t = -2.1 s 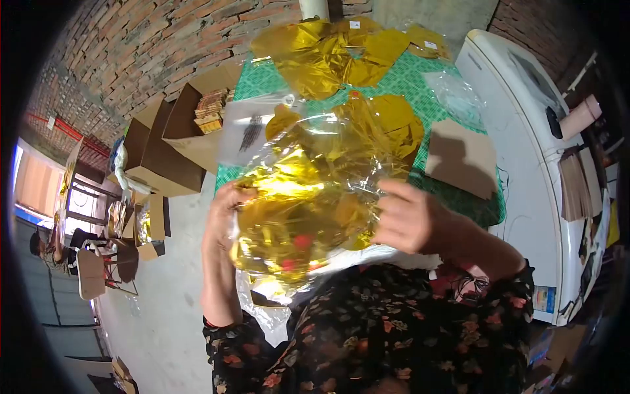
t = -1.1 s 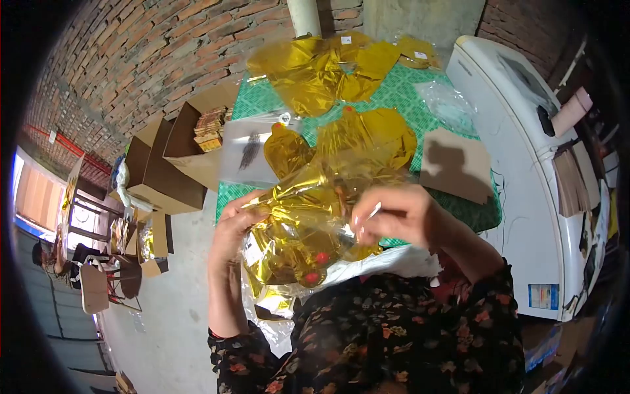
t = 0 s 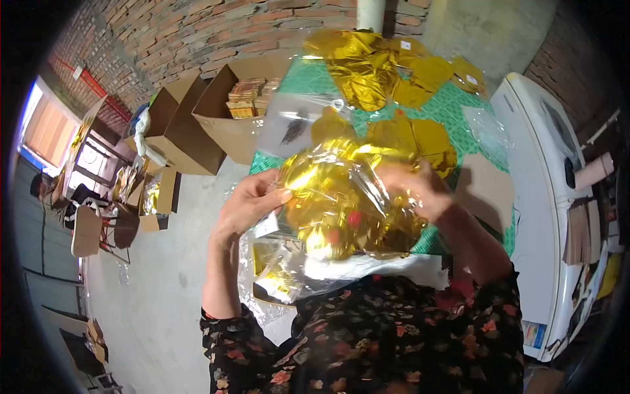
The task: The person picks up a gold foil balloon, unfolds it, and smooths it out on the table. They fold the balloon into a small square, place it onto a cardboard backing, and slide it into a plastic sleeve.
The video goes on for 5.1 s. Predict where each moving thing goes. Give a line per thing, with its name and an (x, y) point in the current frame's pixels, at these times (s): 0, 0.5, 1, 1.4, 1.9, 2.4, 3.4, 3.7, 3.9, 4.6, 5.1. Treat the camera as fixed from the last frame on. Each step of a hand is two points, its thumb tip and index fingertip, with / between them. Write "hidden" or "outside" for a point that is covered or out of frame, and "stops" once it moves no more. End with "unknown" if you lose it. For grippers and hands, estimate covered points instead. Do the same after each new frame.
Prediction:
clear plastic bag: (320, 207) (181, 174) hidden hidden hidden hidden hidden hidden hidden hidden hidden
stack of gold foil balloons: (349, 202) (384, 105) (382, 112) (412, 143) (434, 156) (444, 157) (485, 79) (463, 57) (485, 66) (457, 84) (465, 128)
left hand: (287, 195)/(293, 192) (177, 205)/(182, 200) (236, 147)/(195, 116) (373, 167)/(397, 106) (403, 160)/(444, 126) (436, 123)/(456, 94) outside outside unknown
right hand: (386, 176)/(375, 160) (428, 94)/(417, 90) (418, 95)/(395, 94) (426, 108)/(400, 103) (442, 119)/(423, 114) (468, 132)/(433, 118) (503, 112)/(477, 96) (509, 102)/(484, 91) (507, 95)/(481, 78) (492, 103)/(478, 89) (495, 107)/(481, 97)

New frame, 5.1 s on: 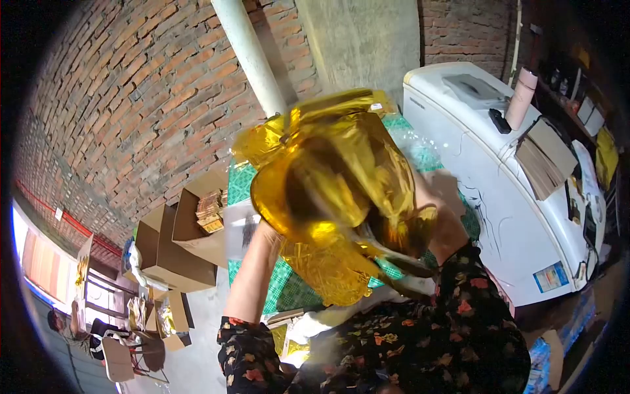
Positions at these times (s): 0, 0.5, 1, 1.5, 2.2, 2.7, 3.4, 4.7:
stack of gold foil balloons: (340, 182) (328, 179) (355, 187) (341, 181) (303, 160) (303, 157) (356, 100) (358, 126)
left hand: (283, 179)/(305, 170) (175, 169)/(248, 149) (335, 165)/(304, 102) (294, 150)/(289, 114) (243, 128)/(244, 123) (246, 107)/(245, 103) (340, 115)/(341, 116) (351, 169)/(347, 155)
right hand: (358, 146)/(346, 145) (328, 147)/(320, 146) (334, 133)/(323, 129) (321, 132)/(315, 129) (343, 163)/(341, 153) (352, 164)/(348, 170) (353, 42)/(354, 40) (366, 162)/(364, 153)

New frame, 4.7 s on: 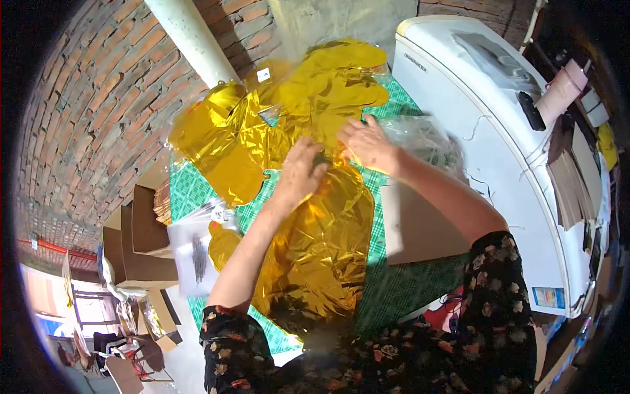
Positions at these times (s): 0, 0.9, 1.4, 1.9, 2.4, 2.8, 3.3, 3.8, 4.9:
single gold foil balloon: hidden (321, 130) (273, 200) (196, 269) (289, 295) (313, 285) (309, 282) stops
left hand: (323, 165)/(318, 144) (315, 126)/(309, 135) (231, 197)/(224, 184) (103, 295)/(104, 282) (270, 356)/(267, 339) (319, 354)/(320, 349) (308, 353)/(312, 353) (311, 352)/(311, 362) (310, 307)/(288, 279)
right hand: (345, 151)/(343, 137) (321, 152)/(324, 150) (246, 195)/(229, 159) (278, 200)/(269, 173) (298, 174)/(308, 167) (296, 182)/(298, 175) (280, 194)/(288, 186) (274, 198)/(286, 186) (272, 203)/(281, 190)

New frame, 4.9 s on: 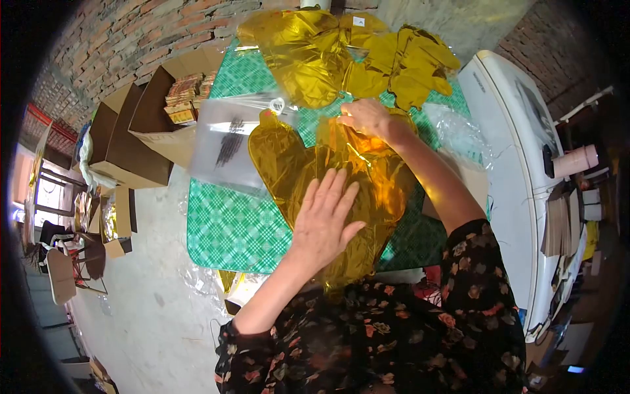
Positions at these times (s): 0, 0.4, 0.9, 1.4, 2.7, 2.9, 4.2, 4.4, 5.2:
right hand: (336, 121)/(346, 114) (336, 121)/(346, 116) (324, 165)/(318, 137) (350, 123)/(339, 95) (361, 154)/(363, 131) (394, 135)/(407, 125) (384, 132)/(382, 122) (385, 129)/(384, 120) (374, 157)/(367, 145)

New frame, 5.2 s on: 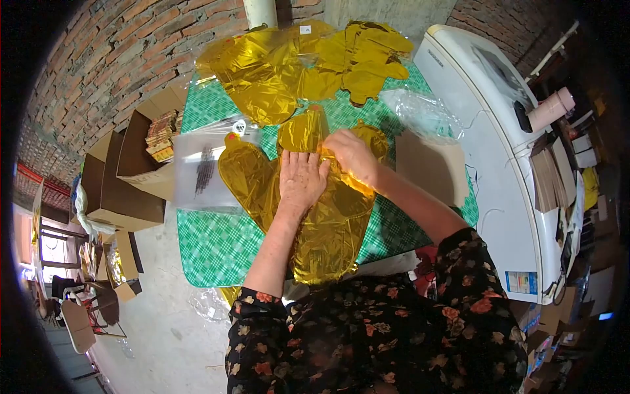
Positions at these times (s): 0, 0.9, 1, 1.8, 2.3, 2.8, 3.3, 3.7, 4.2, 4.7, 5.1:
left hand: (327, 161)/(314, 148) (318, 136)/(316, 128) (325, 136)/(329, 122) (319, 137)/(324, 119) (319, 136)/(322, 120) (323, 139)/(322, 120) unknown
right hand: (336, 155)/(326, 146) (335, 159)/(332, 154) (335, 159)/(331, 155) (341, 172)/(338, 166) (346, 157)/(345, 151) (375, 134)/(379, 129) (363, 122)/(378, 119) (360, 136)/(368, 131) (346, 139)/(342, 139) (354, 183)/(347, 163) (336, 191)/(336, 163)

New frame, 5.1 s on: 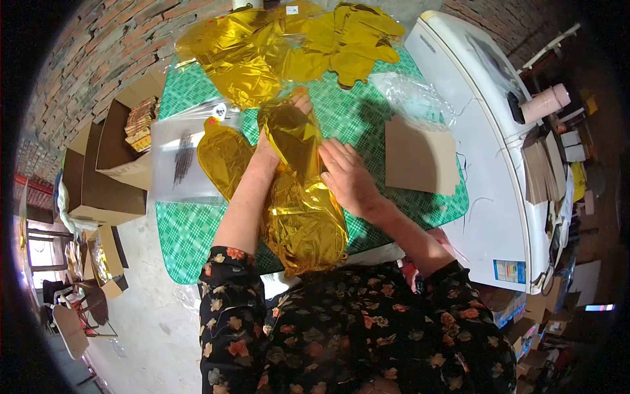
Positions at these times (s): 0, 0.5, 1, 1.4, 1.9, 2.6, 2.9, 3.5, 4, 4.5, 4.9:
single gold foil balloon: (303, 187) (300, 188) (299, 187) (297, 187) (302, 197) (297, 198) (297, 201) (303, 206) (302, 207) (303, 209) (298, 203)
crown-shaped gold foil balloon: (282, 187) (281, 186) (281, 186) (277, 186) (282, 194) (276, 199) (277, 202) (283, 210) (281, 209) stops
left hand: (310, 126)/(311, 103) (304, 128)/(309, 104) (304, 129)/(312, 106) (302, 117)/(310, 104) (325, 144)/(339, 130) (304, 151)/(307, 128) stops
right hand: (323, 177)/(323, 148) (312, 186)/(315, 151) (308, 182)/(312, 149) (309, 182)/(313, 150) (308, 181)/(313, 148) (309, 183)/(313, 148) (319, 226)/(319, 186) (348, 247)/(344, 230) (339, 210)/(336, 205) (353, 262)/(348, 253) (298, 161)/(311, 127)

